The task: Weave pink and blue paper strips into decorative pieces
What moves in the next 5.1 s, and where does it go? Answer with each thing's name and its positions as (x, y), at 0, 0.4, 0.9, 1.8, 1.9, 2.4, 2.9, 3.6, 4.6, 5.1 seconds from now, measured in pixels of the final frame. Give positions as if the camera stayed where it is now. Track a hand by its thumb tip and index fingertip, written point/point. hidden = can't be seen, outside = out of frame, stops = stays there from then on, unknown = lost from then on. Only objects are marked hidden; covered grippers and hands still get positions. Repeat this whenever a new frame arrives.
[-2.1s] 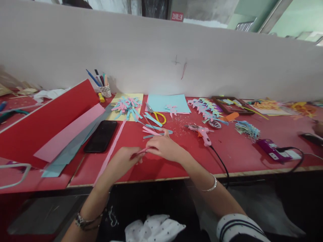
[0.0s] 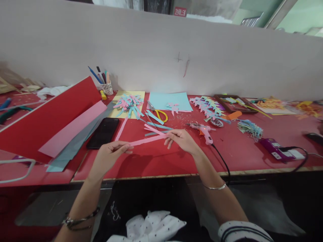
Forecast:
pink paper strip: (147, 140) (145, 135) (152, 128) stops
pink paper strip: (120, 132) (120, 132) (115, 142) (130, 151) (131, 152) (142, 143) (141, 146) (143, 146) (146, 146) (143, 145)
left hand: (130, 145)/(131, 146) (128, 141)/(129, 143) (113, 150)/(109, 147) (120, 147)/(121, 141) (126, 147)/(124, 136) (139, 149)/(136, 157) (139, 151)/(140, 150) (134, 143)/(136, 152) (140, 147)/(142, 150) (134, 145)/(134, 149)
right hand: (167, 134)/(166, 140) (166, 128)/(164, 135) (165, 126)/(164, 124) (130, 145)/(125, 143) (130, 144)/(125, 143) (147, 137)/(141, 130) (146, 146)/(144, 148) (149, 145)/(144, 147) (144, 150)/(143, 149) (151, 150)/(151, 154)

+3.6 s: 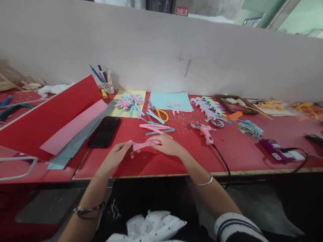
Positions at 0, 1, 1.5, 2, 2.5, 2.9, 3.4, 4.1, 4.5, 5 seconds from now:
pink paper strip: (144, 145) (147, 145) (144, 144) (145, 142) (145, 137) (146, 139) (149, 148) (142, 132) (144, 129) (148, 123)
blue paper strip: (156, 116) (156, 116) (156, 116) (156, 116) (156, 116) (156, 116) (156, 116) (156, 114) (162, 108) (172, 110)
left hand: (135, 142)/(137, 151) (141, 146)/(143, 149) (135, 144)/(135, 148) (130, 141)/(130, 147) (128, 141)/(129, 145) (129, 143)/(130, 146) (151, 147)/(153, 147) (146, 133)/(150, 138) (144, 120)/(145, 122) (145, 118)/(144, 121)
right hand: (150, 144)/(145, 146) (144, 149)/(144, 148) (152, 149)/(152, 153) (159, 146)/(159, 149) (163, 134)/(162, 141) (168, 136)/(167, 143) (156, 144)/(160, 153) (162, 119)/(160, 120) (164, 113)/(163, 113) (170, 114)/(167, 117)

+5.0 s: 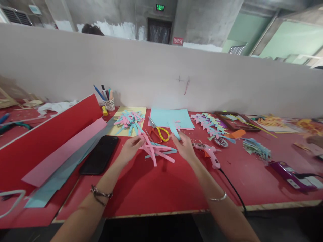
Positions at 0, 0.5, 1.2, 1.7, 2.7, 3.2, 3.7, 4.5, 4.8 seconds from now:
pink paper strip: (149, 145) (145, 145) (151, 155) (148, 144) (148, 134) (148, 134) (148, 132) (147, 137) (149, 138)
blue paper strip: (174, 130) (173, 132) (182, 128) (203, 121) (175, 140) (177, 143) (186, 147) (183, 149) (181, 150)
left hand: (145, 140)/(144, 143) (142, 143)/(146, 139) (144, 146)/(151, 144) (141, 147)/(145, 149) (148, 149)/(146, 151) (148, 148)/(147, 151) (144, 144)/(144, 146) stops
right hand: (172, 135)/(169, 138) (174, 138)/(172, 136) (186, 132)/(181, 123) (202, 128)/(202, 115) (184, 139)/(182, 135) (191, 136)/(191, 133) (184, 138)/(182, 134) (180, 139)/(179, 135) (177, 140)/(176, 136)

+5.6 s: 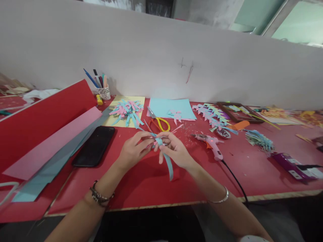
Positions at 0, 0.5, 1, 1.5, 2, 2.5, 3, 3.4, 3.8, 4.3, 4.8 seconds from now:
pink paper strip: (164, 134) (162, 130) (169, 136) (166, 133) (166, 132) (166, 132) (166, 136) (164, 138) (174, 135) stops
blue paper strip: (166, 155) (163, 149) (159, 148) (164, 153) (157, 157) (160, 159) (158, 163) (156, 164) (162, 159) stops
left hand: (150, 143)/(153, 143) (148, 137)/(154, 137) (151, 136)/(153, 137) (151, 137)/(154, 128) (152, 137)/(153, 127) (153, 136)/(151, 126) (155, 140)/(150, 125) (155, 138)/(151, 123) (156, 140)/(156, 143) stops
right hand: (160, 146)/(160, 140) (158, 142)/(168, 137) (153, 144)/(154, 147) (159, 137)/(156, 147) (152, 143)/(154, 151) (151, 143)/(152, 155) (147, 147)/(149, 159) (154, 143)/(153, 146) (160, 139)/(159, 146) stops

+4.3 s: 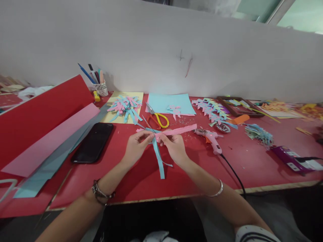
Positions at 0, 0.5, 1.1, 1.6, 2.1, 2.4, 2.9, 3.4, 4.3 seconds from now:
pink paper strip: (174, 132) (175, 131) (173, 127) (164, 136) (155, 135) (162, 124) (159, 132) (153, 142) (163, 175)
blue paper strip: (159, 157) (160, 156) (156, 155) (142, 156) (146, 146) (144, 157) (151, 150) (136, 179) (136, 179)
left hand: (155, 136)/(154, 138) (155, 137)/(156, 140) (154, 136)/(155, 135) (152, 140)/(152, 124) (156, 146)/(155, 144) (146, 148)/(146, 164) (140, 151)/(145, 155) (156, 146)/(156, 154) (151, 164)/(147, 180)
right hand: (160, 135)/(159, 142) (161, 133)/(160, 142) (163, 130)/(161, 134) (152, 138)/(150, 133) (151, 132)/(152, 140) (159, 128)/(162, 135) (157, 134)/(161, 141) (152, 144)/(155, 150) (147, 161)/(155, 170)

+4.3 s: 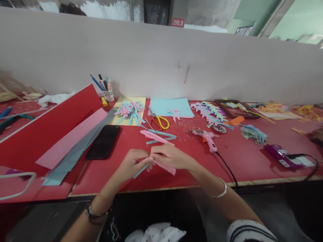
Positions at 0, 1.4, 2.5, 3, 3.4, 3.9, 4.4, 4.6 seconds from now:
pink paper strip: (164, 166) (145, 145) (145, 141) (148, 142) (151, 148) (149, 145) (142, 140) (144, 142)
blue paper strip: (142, 169) (125, 159) (125, 157) (126, 157) (128, 158) (128, 150) (121, 150) (122, 149)
blue paper strip: (161, 133) (163, 132) (164, 118) (153, 115) (149, 109) (158, 122) (166, 135) (165, 141)
left hand: (153, 157)/(150, 171) (131, 143)/(130, 154) (132, 142)/(136, 146) (132, 143)/(136, 149) (134, 143)/(138, 151) (132, 142)/(138, 146) (125, 141)/(131, 145) (125, 141)/(130, 146)
right hand: (151, 155)/(157, 163) (169, 134)/(167, 135) (170, 114)/(170, 118) (161, 107)/(165, 111) (162, 108)/(166, 115) (175, 125)/(173, 127) (182, 131)/(180, 134) (183, 132)/(180, 136)

